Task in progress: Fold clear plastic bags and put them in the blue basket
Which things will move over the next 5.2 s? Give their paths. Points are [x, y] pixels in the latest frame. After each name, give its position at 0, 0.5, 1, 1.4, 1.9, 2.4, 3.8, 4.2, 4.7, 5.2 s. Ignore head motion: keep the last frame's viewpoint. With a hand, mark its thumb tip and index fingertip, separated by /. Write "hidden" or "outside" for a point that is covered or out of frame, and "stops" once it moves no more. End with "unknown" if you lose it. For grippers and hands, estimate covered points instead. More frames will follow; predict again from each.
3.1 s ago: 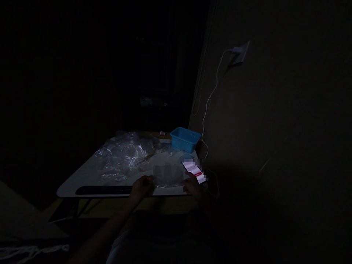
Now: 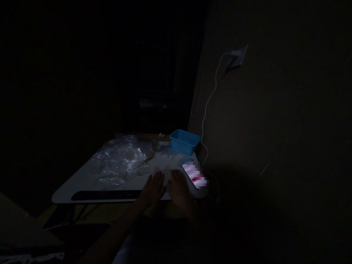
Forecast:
left hand: [165, 186]/[164, 175] [166, 186]/[164, 175] [166, 186]/[163, 175] [166, 185]/[163, 174] [166, 185]/[163, 174] [163, 185]/[164, 176] [165, 179]/[165, 172] [161, 179]/[157, 170] [161, 179]/[159, 170] [157, 175]/[159, 167]
right hand: [170, 180]/[171, 170] [170, 187]/[178, 176] [168, 182]/[171, 171] stops

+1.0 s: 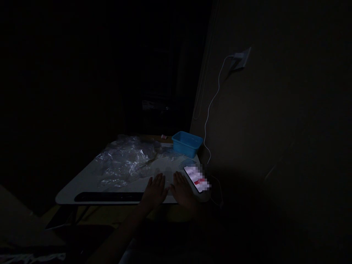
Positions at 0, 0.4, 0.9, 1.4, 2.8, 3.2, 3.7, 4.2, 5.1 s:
left hand: [167, 189]/[165, 178] [168, 189]/[165, 177] [168, 189]/[165, 177] [164, 188]/[166, 179] [167, 182]/[167, 175] [162, 182]/[159, 172] [163, 182]/[161, 172] [159, 178]/[161, 170] [156, 176]/[158, 170]

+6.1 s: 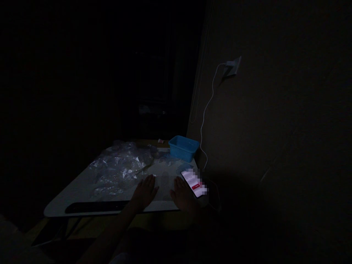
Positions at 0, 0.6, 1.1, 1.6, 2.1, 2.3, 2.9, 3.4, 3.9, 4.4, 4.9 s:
left hand: [156, 188]/[156, 180] [151, 183]/[154, 177] [152, 182]/[152, 176] [149, 181]/[150, 177] [152, 186]/[153, 178] [153, 186]/[155, 178] [152, 186]/[152, 179] [167, 188]/[170, 181] [159, 187]/[158, 181] [159, 187]/[156, 178] [159, 188]/[156, 178]

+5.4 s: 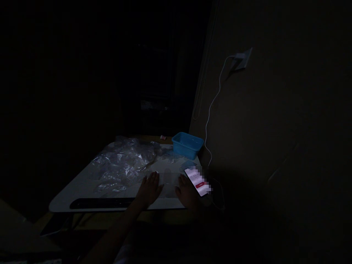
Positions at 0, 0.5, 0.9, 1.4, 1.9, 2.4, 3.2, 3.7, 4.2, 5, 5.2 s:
right hand: [176, 187]/[178, 177] [178, 185]/[179, 175] [163, 186]/[166, 176] [173, 187]/[177, 176] stops

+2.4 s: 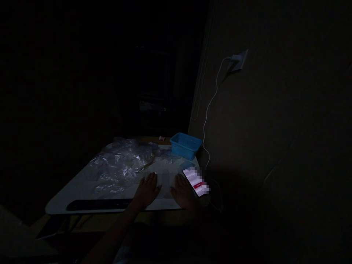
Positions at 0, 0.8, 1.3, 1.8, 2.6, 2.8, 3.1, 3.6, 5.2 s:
left hand: [160, 186]/[158, 176] [160, 186]/[158, 177] [160, 186]/[157, 176] [160, 187]/[158, 177] [145, 175]/[149, 169] [145, 176]/[149, 171] [167, 186]/[174, 179] [166, 184]/[167, 177] [147, 177]/[150, 173]

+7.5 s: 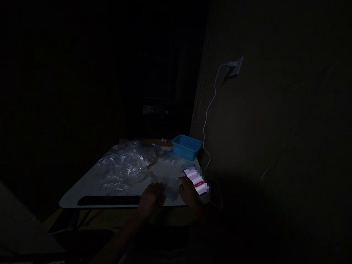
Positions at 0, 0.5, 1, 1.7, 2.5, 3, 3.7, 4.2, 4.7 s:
clear plastic bag: [169, 189] [165, 181] [166, 184] [165, 186] [167, 184] [167, 186] stops
left hand: [161, 195]/[167, 187] [158, 172]/[160, 174] [160, 174]/[162, 174] [159, 177]/[161, 176] [156, 181]/[157, 183] [157, 177]/[161, 176] [155, 174]/[155, 172] [158, 187]/[158, 179] [157, 186]/[157, 180]
right hand: [182, 186]/[177, 179] [186, 170]/[176, 173] [176, 176]/[176, 176] [174, 180]/[174, 178] [176, 180]/[176, 181] [178, 178]/[176, 175] [179, 179]/[177, 176] stops

